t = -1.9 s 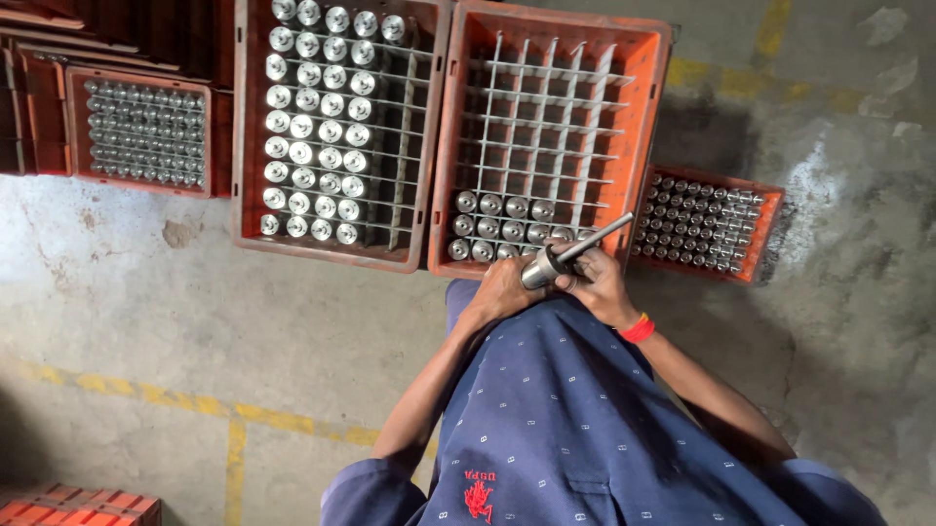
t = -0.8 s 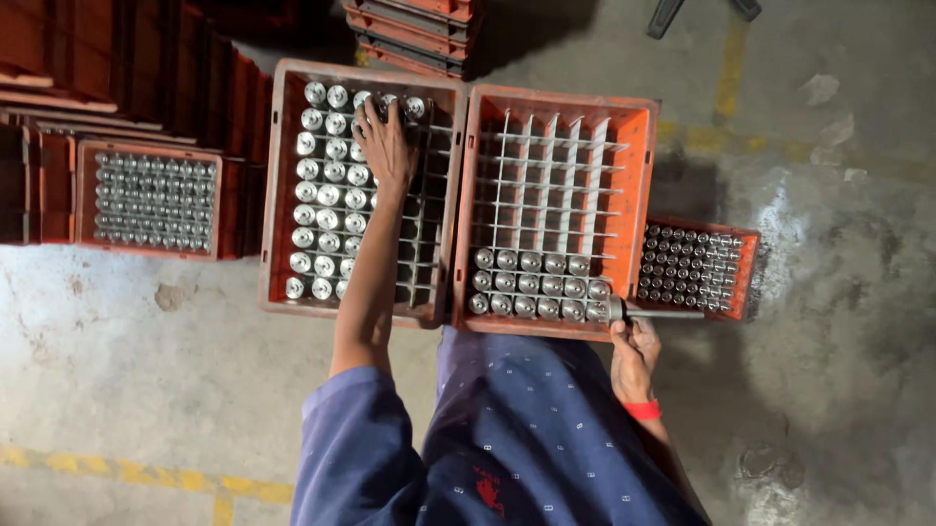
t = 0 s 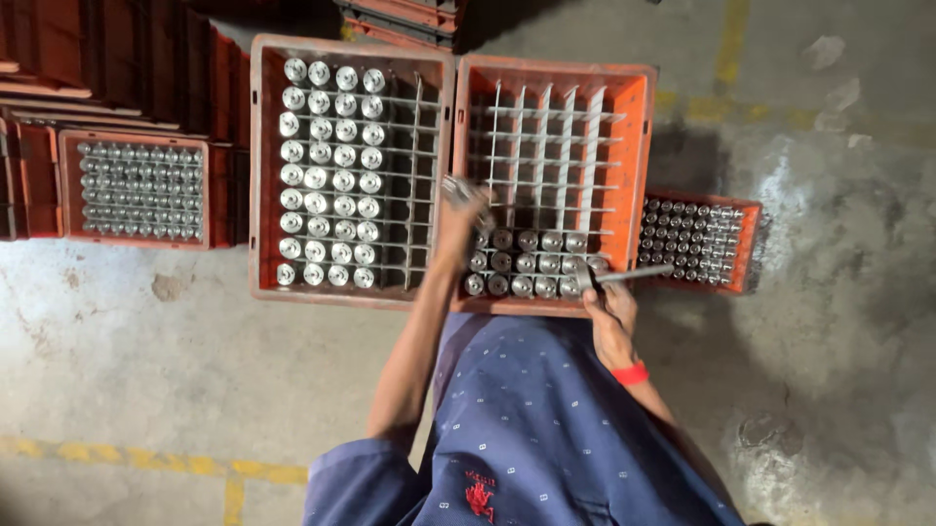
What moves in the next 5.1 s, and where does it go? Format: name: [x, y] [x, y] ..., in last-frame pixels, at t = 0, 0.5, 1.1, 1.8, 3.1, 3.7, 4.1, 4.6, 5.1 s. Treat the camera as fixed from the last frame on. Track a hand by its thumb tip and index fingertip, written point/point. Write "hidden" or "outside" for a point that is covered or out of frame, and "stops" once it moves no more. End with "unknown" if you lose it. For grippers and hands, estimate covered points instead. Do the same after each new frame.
metal pin gauge with long handle: [614, 276] [580, 285] [688, 253] [608, 257] [580, 271] [619, 256] [590, 260] [587, 266] [582, 273]
shiny metal cylinder: [461, 194] [543, 304] [594, 247] stops
shiny metal cylinder: [364, 254] [364, 254] [364, 254] [344, 251] [545, 299] [475, 216] stops
shiny metal cylinder: [363, 278] [363, 278] [363, 278] [363, 278] [363, 278] [363, 278] [338, 274] [336, 255] [539, 295]
left hand: [492, 196]/[489, 190] [553, 316]/[542, 295] [563, 273]/[593, 245] [379, 252]/[358, 239] [555, 314]/[541, 292] [450, 249]/[462, 218] [375, 273]/[351, 257] [381, 250]/[366, 235] [543, 310]/[538, 283]
right hand: [584, 294]/[593, 268] [563, 312]/[561, 281] [650, 265]/[661, 244] [578, 278]/[584, 255] [563, 300]/[561, 275] [590, 274]/[597, 251] [561, 279]/[566, 256] [560, 287]/[563, 266] [557, 300]/[559, 272]

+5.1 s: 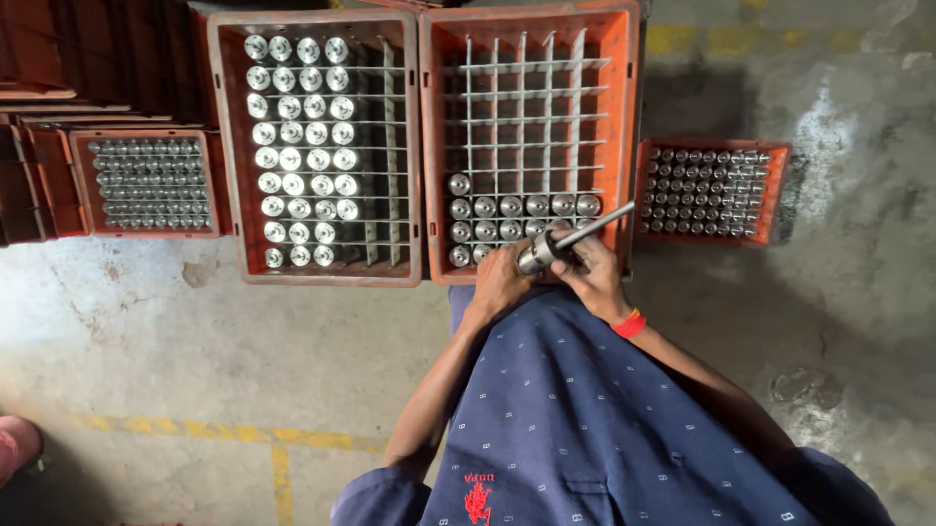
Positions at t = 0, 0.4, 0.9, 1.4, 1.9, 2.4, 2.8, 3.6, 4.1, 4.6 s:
metal pin gauge with long handle: [578, 234] [628, 212] [618, 222] [580, 214] [558, 212] [587, 235] [677, 202] [636, 211] [598, 215] [568, 214]
shiny metal cylinder: [531, 260] [512, 233] [480, 183] stops
shiny metal cylinder: [347, 209] [347, 209] [347, 209] [344, 207] [464, 235] [542, 261] [528, 188] [531, 178] stops
shiny metal cylinder: [345, 184] [345, 184] [345, 184] [345, 184] [345, 184] [345, 184] [345, 184] [345, 184] [349, 180] [454, 224]
left hand: [542, 275]/[536, 247] [524, 249]/[504, 215] [446, 219]/[450, 197] [368, 207]/[344, 190] [482, 244]/[470, 217] [554, 275]/[543, 255] [511, 213]/[507, 178] [519, 198]/[519, 153] [379, 182]/[352, 162] [486, 230]/[471, 221]
right hand: [553, 264]/[554, 234] [595, 235]/[599, 213] [587, 243]/[593, 220] [554, 239]/[556, 215] [529, 244]/[532, 217] [565, 269]/[564, 238] [634, 221]/[644, 196] [598, 233]/[606, 209] [567, 238]/[575, 214] [539, 240]/[541, 213]

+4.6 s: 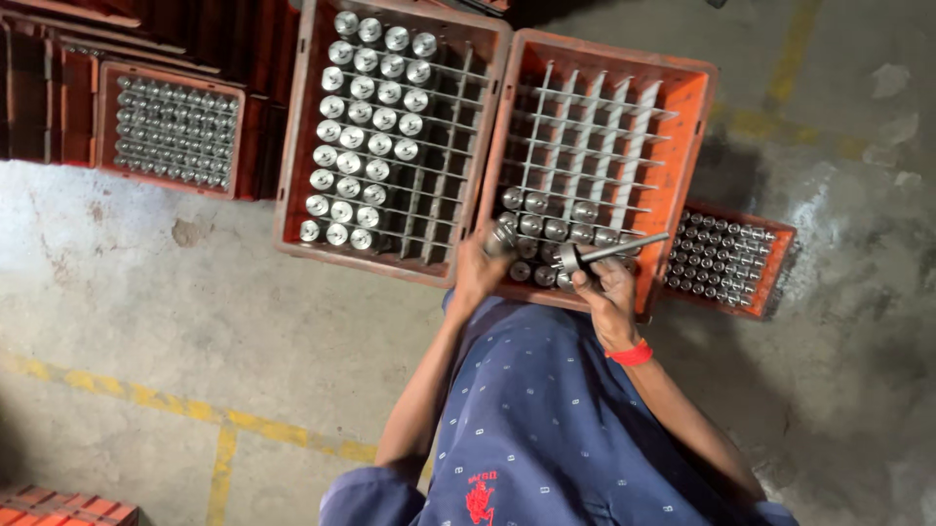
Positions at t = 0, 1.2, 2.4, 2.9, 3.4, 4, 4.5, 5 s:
metal pin gauge with long handle: [604, 251] [675, 273] [624, 258] [656, 284] [715, 271] [646, 268] [610, 257] [630, 263]
shiny metal cylinder: [499, 238] [556, 208] stops
shiny metal cylinder: [367, 216] [367, 216] [555, 279] [602, 296] [602, 219] stops
shiny metal cylinder: [361, 238] [361, 238] [361, 238] [361, 238] [361, 238] [354, 235] [344, 237] [544, 266]
left hand: [519, 251]/[506, 239] [498, 243]/[504, 223] [557, 290]/[551, 272] [601, 316]/[599, 288] [562, 239]/[598, 210] [361, 242]/[341, 218] [369, 247]/[335, 232] [541, 275]/[535, 247]
right hand: [571, 271]/[577, 246] [645, 288]/[649, 267] [588, 287]/[596, 259] [624, 311]/[630, 282] [671, 283]/[693, 263] [612, 292]/[622, 265] [579, 283]/[586, 255] [597, 292]/[602, 261]

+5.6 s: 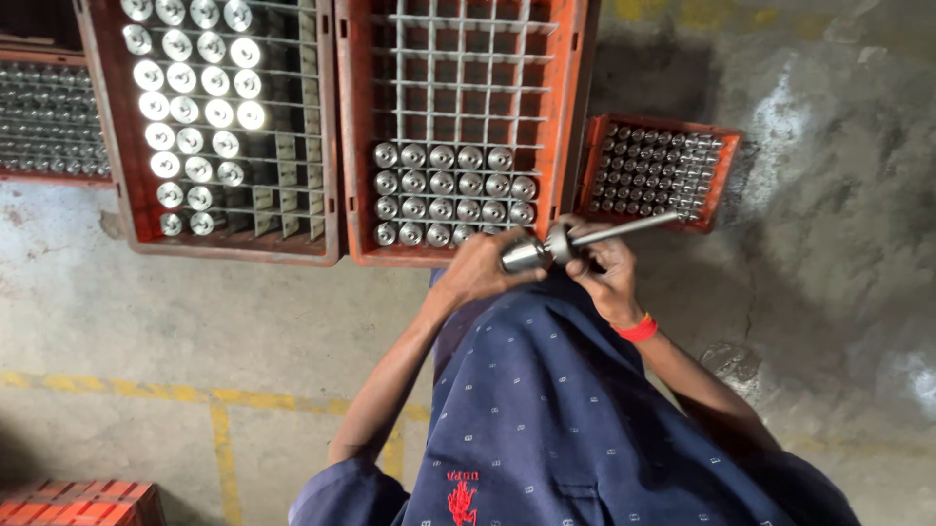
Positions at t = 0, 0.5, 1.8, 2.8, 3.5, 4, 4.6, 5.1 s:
metal pin gauge with long handle: [603, 234] [626, 212] [533, 206] [609, 198] [569, 208] [529, 202] [510, 217] [612, 187]
shiny metal cylinder: [522, 256] [523, 156] stops
shiny metal cylinder: [230, 172] [230, 172] [220, 187] [450, 191] [369, 129] stops
shiny metal cylinder: [225, 145] [225, 145] [225, 145] [225, 145] [225, 145] [202, 161] [460, 244] [416, 154]
left hand: [537, 273]/[525, 234] [489, 201]/[508, 172] [262, 198]/[227, 162] [467, 210]/[445, 166] [267, 159]/[232, 131] [233, 162]/[194, 152] [470, 257]/[467, 228] [437, 172]/[412, 123]
right hand: [568, 260]/[578, 232] [587, 227]/[598, 206] [497, 229]/[505, 204] [565, 227]/[578, 193] [532, 228]/[542, 199] [499, 226]/[502, 201] [483, 250]/[487, 218] [571, 215]/[582, 182]

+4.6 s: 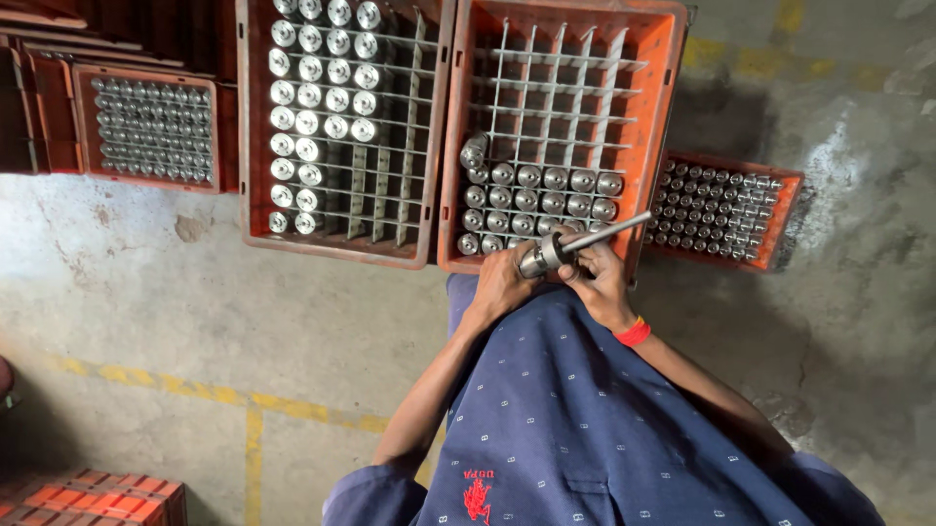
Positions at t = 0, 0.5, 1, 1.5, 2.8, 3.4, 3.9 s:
metal pin gauge with long handle: [588, 240] [686, 218] [653, 236] [619, 232] [686, 207] [659, 241] [624, 235]
shiny metal cylinder: [534, 263] [505, 176] [481, 115] stops
shiny metal cylinder: [363, 130] [363, 130] [363, 130] [362, 128] [498, 149] [484, 86] [484, 86]
left hand: [540, 277]/[538, 249] [514, 195]/[497, 150] [444, 139]/[453, 113] [377, 130]/[352, 108] [497, 172]/[485, 127] [400, 137]/[408, 106] [353, 132]/[321, 112]
right hand: [560, 269]/[564, 240] [642, 242]/[656, 212] [616, 254]/[624, 228] [585, 249]/[593, 229] [642, 236]/[654, 203] [618, 260]/[629, 235] [588, 253]/[598, 231]

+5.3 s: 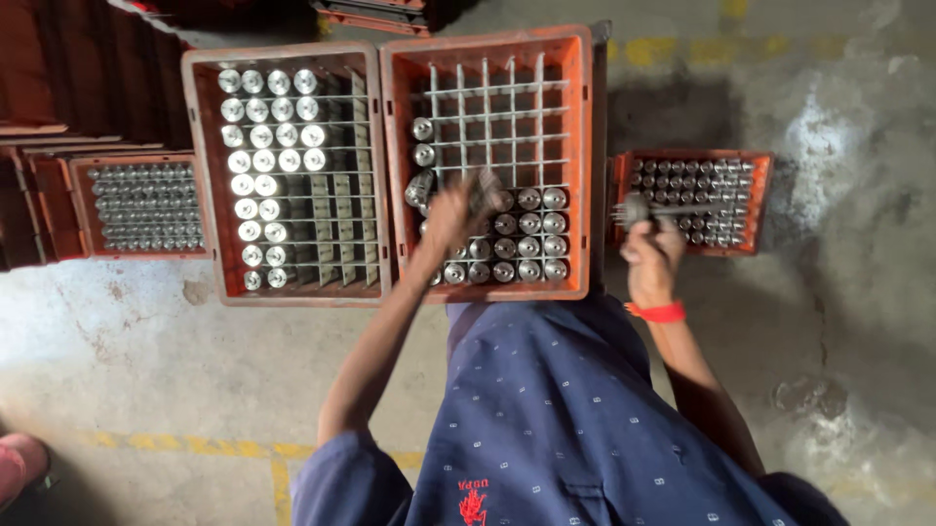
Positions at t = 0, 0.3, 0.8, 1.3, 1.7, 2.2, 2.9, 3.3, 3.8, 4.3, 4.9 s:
metal pin gauge with long handle: [665, 210] [651, 221] [609, 244] [571, 246] [540, 232] [598, 217] [619, 240] [600, 241] [580, 246] [540, 225] [611, 211]
shiny metal cylinder: [484, 191] [420, 101] stops
shiny metal cylinder: [313, 158] [313, 158] [317, 155] [298, 201] [489, 262] [500, 245] [419, 70] stops
shiny metal cylinder: [288, 159] [288, 159] [288, 159] [288, 159] [288, 159] [288, 159] [288, 159] [288, 159] [288, 160] [475, 256] [480, 228]
left hand: [498, 205]/[480, 156] [417, 128]/[426, 78] [341, 161]/[305, 134] [341, 216]/[324, 187] [492, 277]/[487, 247] [522, 260]/[503, 224] [439, 201]/[442, 158] [371, 170]/[377, 132] [316, 164]/[278, 143] [488, 265]/[478, 247] [503, 241]/[476, 208]
right hand: [633, 226]/[636, 213] [625, 237]/[630, 220] [580, 262]/[581, 242] [544, 265]/[545, 248] [514, 260]/[516, 237] [570, 240]/[569, 219] [587, 251]/[591, 233] [569, 257]/[572, 240] [550, 264]/[555, 248] [512, 254]/[514, 230] [579, 233]/[579, 212]

